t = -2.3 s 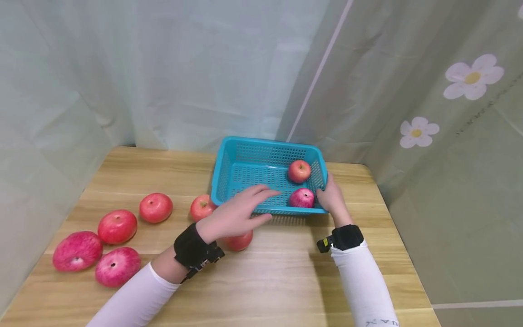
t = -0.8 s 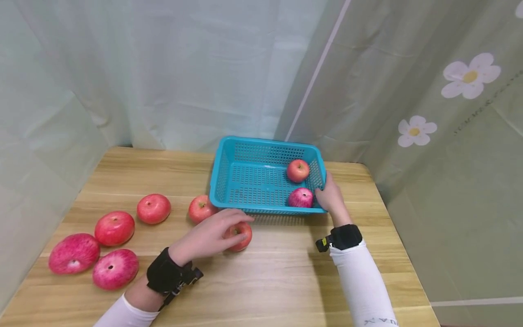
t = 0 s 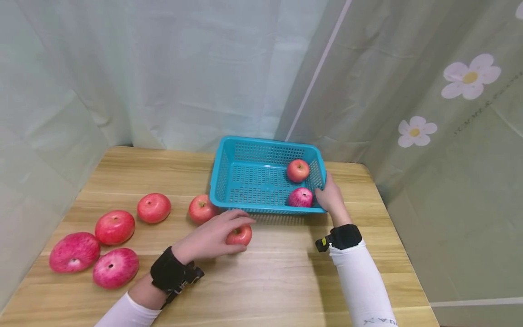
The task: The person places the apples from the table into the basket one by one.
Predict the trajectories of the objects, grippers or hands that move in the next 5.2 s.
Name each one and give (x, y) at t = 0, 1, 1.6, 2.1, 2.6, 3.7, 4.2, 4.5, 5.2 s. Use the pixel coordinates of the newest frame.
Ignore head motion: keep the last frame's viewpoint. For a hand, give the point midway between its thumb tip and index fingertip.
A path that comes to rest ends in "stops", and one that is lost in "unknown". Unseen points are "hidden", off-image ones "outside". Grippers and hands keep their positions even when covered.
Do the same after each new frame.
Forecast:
red apple: (238, 235) (238, 236) (239, 236) (239, 234) (239, 234) (238, 234) (236, 234) (240, 236) (251, 230)
left hand: (241, 236) (240, 240) (242, 243) (241, 243) (240, 238) (238, 239) (238, 238) (243, 241) (251, 235)

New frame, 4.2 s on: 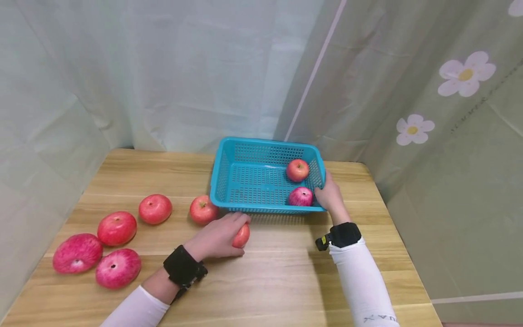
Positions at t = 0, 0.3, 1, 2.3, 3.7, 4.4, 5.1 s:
red apple: (237, 233) (241, 235) (251, 229) (262, 213) (274, 187) (276, 185) hidden
left hand: (239, 238) (243, 240) (252, 234) (264, 217) (273, 184) (274, 182) (266, 189)

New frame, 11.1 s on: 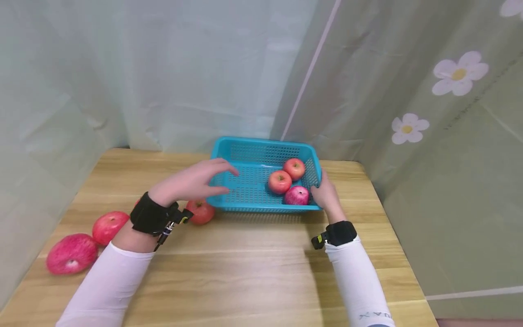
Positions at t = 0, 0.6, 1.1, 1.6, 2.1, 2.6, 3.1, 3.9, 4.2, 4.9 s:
left hand: (224, 185) (196, 192) (195, 199) (197, 203) (201, 204) (202, 202) (204, 204) stops

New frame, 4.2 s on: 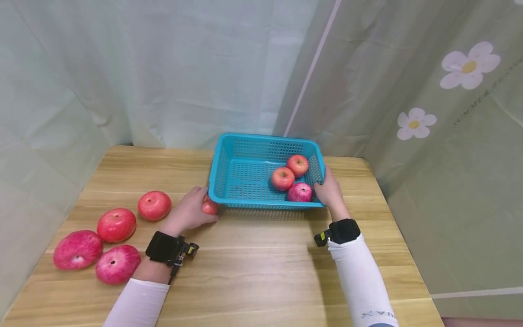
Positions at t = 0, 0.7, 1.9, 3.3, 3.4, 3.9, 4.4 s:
red apple: (207, 204) (206, 204) (195, 197) (220, 183) (225, 182) (246, 170) (257, 158)
left hand: (206, 203) (205, 204) (192, 195) (221, 179) (227, 179) (245, 175) (254, 159)

